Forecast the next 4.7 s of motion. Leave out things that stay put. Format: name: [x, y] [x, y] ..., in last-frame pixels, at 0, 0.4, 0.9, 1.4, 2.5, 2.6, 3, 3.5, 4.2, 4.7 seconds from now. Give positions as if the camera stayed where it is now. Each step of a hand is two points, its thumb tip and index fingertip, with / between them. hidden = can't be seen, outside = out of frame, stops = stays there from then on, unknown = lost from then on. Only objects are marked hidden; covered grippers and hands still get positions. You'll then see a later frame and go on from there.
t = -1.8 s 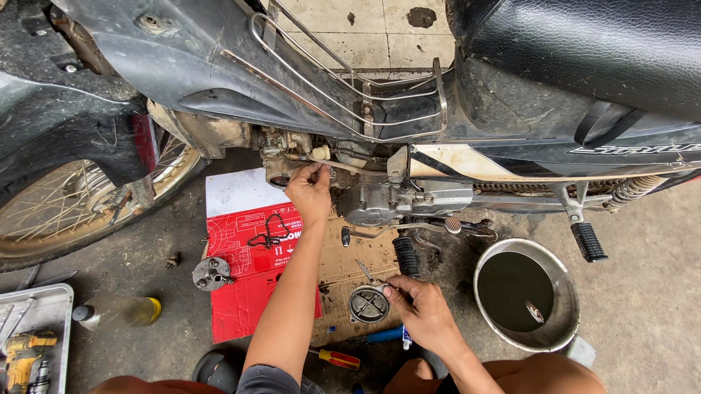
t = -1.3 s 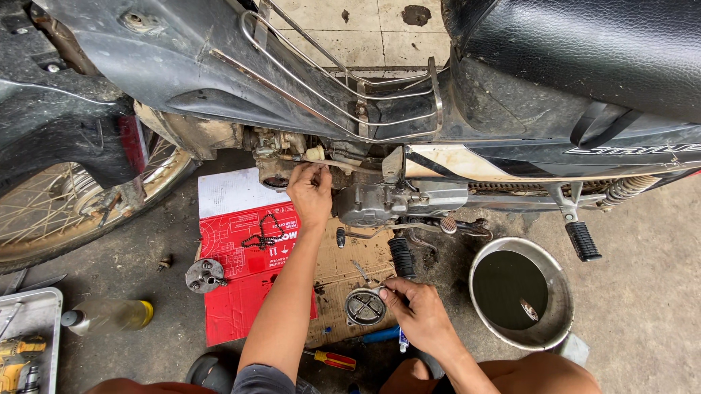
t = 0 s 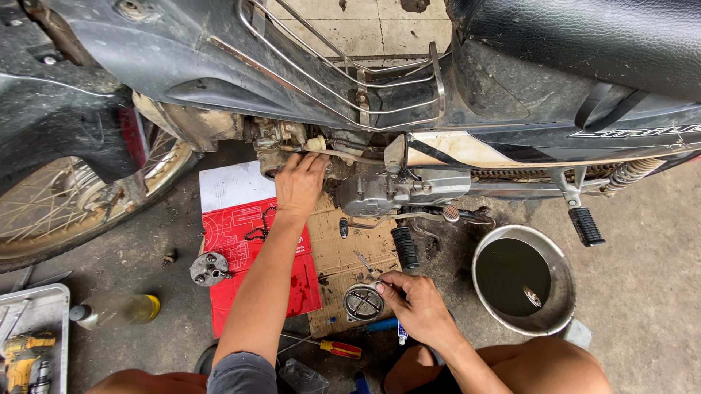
round metal engine cover: [364, 302] [367, 297] [370, 276] [366, 266] [368, 270] [366, 270] [366, 273] [371, 274] [374, 270] [383, 277]
small sealant tube: [402, 333] [404, 328] [407, 308] [415, 267] [388, 266] [386, 267] [388, 271] [393, 273] [419, 264] [417, 265]
left hand: [325, 166]/[324, 160] [316, 177]/[323, 167] [346, 252]/[378, 267] [354, 266]/[364, 251] [390, 282]/[385, 270] [388, 279]/[384, 271] [389, 277]/[388, 272] [391, 277]/[389, 275] [365, 279]/[382, 243] [364, 298]/[381, 259]
right hand: [378, 291]/[380, 299] [384, 285]/[400, 304] [392, 266]/[384, 272] [415, 274]/[408, 269] [383, 283]/[384, 274] [383, 284]/[383, 276] [390, 283]/[390, 280] [394, 282]/[395, 278] [417, 269]/[420, 260] [429, 264]/[428, 265]

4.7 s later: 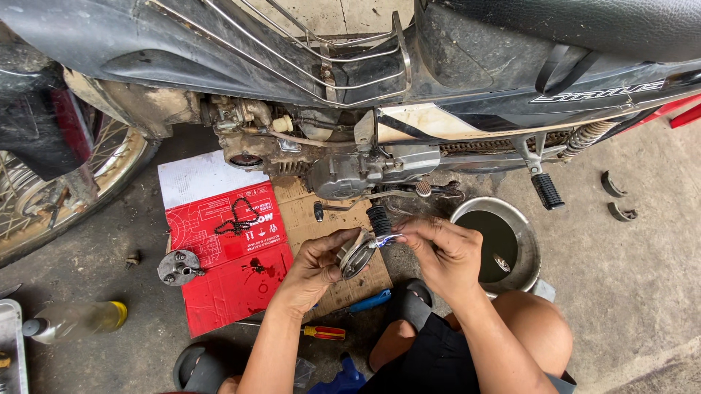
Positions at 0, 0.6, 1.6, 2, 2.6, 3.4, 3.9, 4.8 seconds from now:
round metal engine cover: [357, 255] [352, 263] [342, 259] [340, 252] [340, 252] [343, 235] [344, 230] [352, 225]
small sealant tube: [389, 239] [390, 237] [384, 242] [385, 243] [384, 239] [382, 238] [374, 243] [370, 236]
left hand: [339, 277]/[354, 237] [320, 270]/[351, 240] [309, 252]/[337, 251] [302, 245]/[340, 239] [304, 243]/[341, 236] [312, 247]/[330, 237] [324, 245]/[328, 228] [359, 248]/[339, 223]
right hand: [400, 236]/[399, 237] [402, 234]/[397, 237] [393, 249]/[384, 255] [395, 253]/[385, 258] [394, 249]/[383, 251] [392, 249]/[383, 248] [386, 251]/[376, 252] [384, 245]/[374, 246]

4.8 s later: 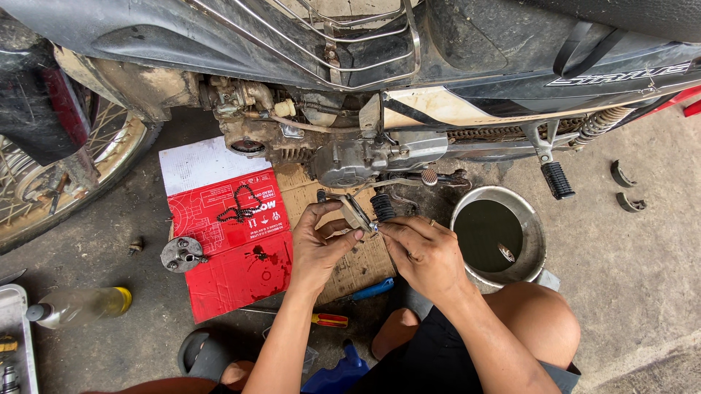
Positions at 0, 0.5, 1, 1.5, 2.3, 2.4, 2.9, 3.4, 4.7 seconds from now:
round metal engine cover: [356, 214] [359, 215] [360, 218] [349, 214] [300, 198] [277, 200] [249, 164] [261, 153] [261, 151]
small sealant tube: [375, 227] [374, 229] hidden hidden [349, 273] [348, 253] stops
left hand: [363, 238]/[342, 212] [357, 243]/[351, 216] [346, 239]/[356, 219] [354, 239]/[336, 208] [290, 216]/[288, 212] [273, 217]/[268, 215] [235, 168]/[258, 172] [254, 159]/[278, 164] [265, 162]/[261, 162]
right hand: [388, 235]/[378, 237] [387, 236]/[380, 237] [385, 238]/[376, 236] [384, 241]/[375, 241] [356, 276]/[346, 271] [349, 279]/[342, 266] [314, 231]/[305, 225] [276, 155]/[272, 146] [269, 145]/[271, 148]

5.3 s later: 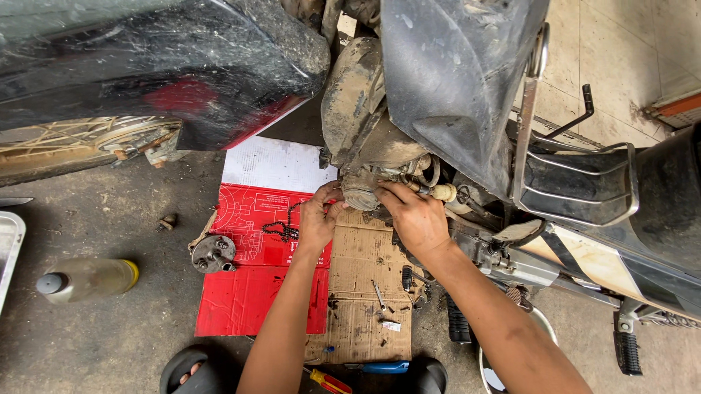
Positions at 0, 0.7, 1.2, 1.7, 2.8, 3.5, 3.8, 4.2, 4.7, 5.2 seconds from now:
red and yellow screwdriver: [321, 379] [321, 379] [321, 379] [321, 379] [321, 379] [321, 380] [337, 369] [320, 328] [328, 268] [323, 272]
left hand: [348, 205]/[340, 187] [351, 209]/[344, 205] [349, 209]/[349, 209] [353, 206]/[350, 203] [356, 198]/[350, 193] [346, 211]/[343, 185] [318, 202]/[316, 184] [206, 178]/[202, 155] [220, 193]/[221, 179] [222, 189]/[223, 176]
right hand: [387, 203]/[378, 202] [384, 199]/[373, 200] [379, 203]/[375, 202] [377, 204]/[371, 193] [358, 210]/[387, 182] outside/[324, 379] [354, 372]/[346, 372] [303, 361]/[320, 332] [322, 274]/[342, 264] [315, 282]/[322, 281]

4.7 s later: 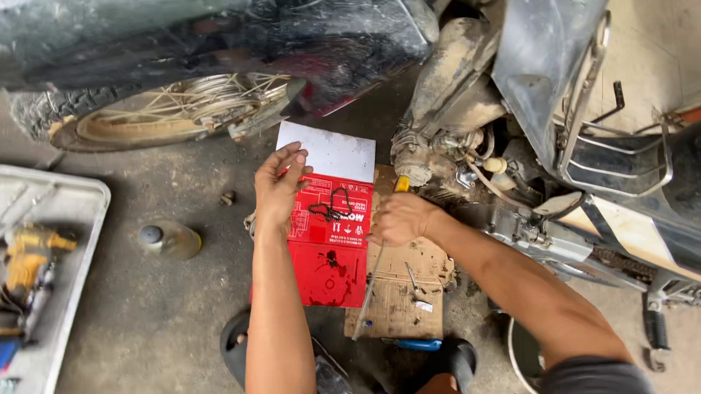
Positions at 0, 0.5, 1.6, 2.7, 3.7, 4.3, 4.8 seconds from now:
red and yellow screwdriver: [386, 235] [381, 239] [481, 333] [528, 305] [647, 330] [639, 334] [691, 346]
left hand: [301, 162]/[299, 151] [301, 159]/[299, 149] [411, 190]/[395, 178] [395, 319]/[387, 303] [418, 290]/[404, 290] [419, 308]/[408, 310] [434, 293]/[440, 286]
right hand: [374, 244]/[392, 237] [368, 251]/[372, 253] [456, 328]/[453, 351] [483, 334]/[478, 325] [577, 350]/[584, 335] [564, 353]/[576, 334] [597, 359]/[608, 305]

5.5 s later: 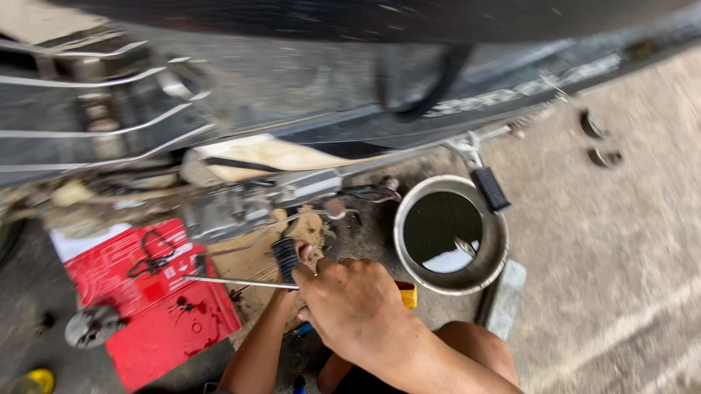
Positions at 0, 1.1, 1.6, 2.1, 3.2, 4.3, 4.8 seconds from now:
red and yellow screwdriver: [301, 287] hidden hidden [255, 338] [264, 324] [254, 350] [259, 345]
left hand: [313, 249]/[309, 257] outside outside outside outside outside outside

